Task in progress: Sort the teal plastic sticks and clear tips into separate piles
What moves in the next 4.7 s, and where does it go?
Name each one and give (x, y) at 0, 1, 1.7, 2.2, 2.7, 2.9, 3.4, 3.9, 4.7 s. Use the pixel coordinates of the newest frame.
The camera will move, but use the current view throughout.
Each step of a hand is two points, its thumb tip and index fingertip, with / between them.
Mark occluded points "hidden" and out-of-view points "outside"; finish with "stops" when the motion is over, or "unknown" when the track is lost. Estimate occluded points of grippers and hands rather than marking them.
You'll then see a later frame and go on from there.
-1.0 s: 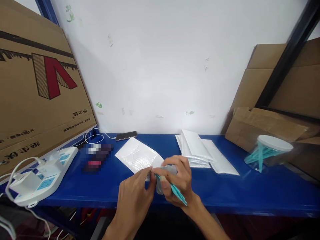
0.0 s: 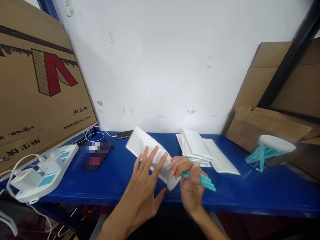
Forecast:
white bubble mailer: (151, 155) (162, 181) (158, 175) (153, 174) (148, 169) (145, 163) (149, 170) stops
bunch of teal plastic sticks: (199, 179) (167, 182) hidden hidden hidden hidden hidden hidden hidden
left hand: (158, 184)/(167, 157) (159, 185)/(170, 169) (159, 176)/(163, 167) (153, 186)/(158, 180) (148, 177)/(148, 176) (145, 180)/(148, 179) (150, 199)/(154, 196) (151, 202)/(156, 194) (151, 202)/(164, 192)
right hand: (196, 164)/(177, 180) (182, 218)/(167, 156) (169, 179)/(161, 173) (169, 181)/(169, 175) (161, 178)/(160, 178) (159, 176)/(157, 175) (164, 188)/(160, 187) (161, 181)/(160, 185) (170, 188)/(172, 181)

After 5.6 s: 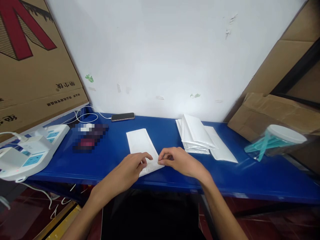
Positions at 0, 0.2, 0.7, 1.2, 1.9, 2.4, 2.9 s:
white bubble mailer: (143, 150) (144, 150) (143, 149) (141, 147) (179, 158) (205, 150) (221, 146)
left hand: (146, 162)/(154, 162) (148, 164)/(153, 165) (148, 169)/(149, 172) (143, 168)/(148, 169) unknown
right hand: (160, 162)/(159, 163) (158, 163)/(158, 164) (158, 163)/(158, 163) (154, 160)/(151, 158) (214, 137)/(207, 138) unknown

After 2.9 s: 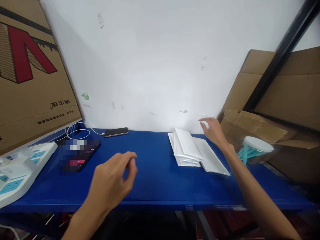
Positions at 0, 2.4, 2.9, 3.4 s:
left hand: (133, 160)/(138, 157) (142, 142)/(138, 139) stops
right hand: (201, 124)/(199, 122) (120, 192)/(124, 174) (120, 198)/(123, 179) (136, 174)/(133, 156)

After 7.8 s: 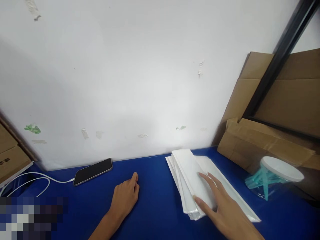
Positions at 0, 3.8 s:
left hand: (135, 182)/(138, 182) (140, 186)/(152, 193)

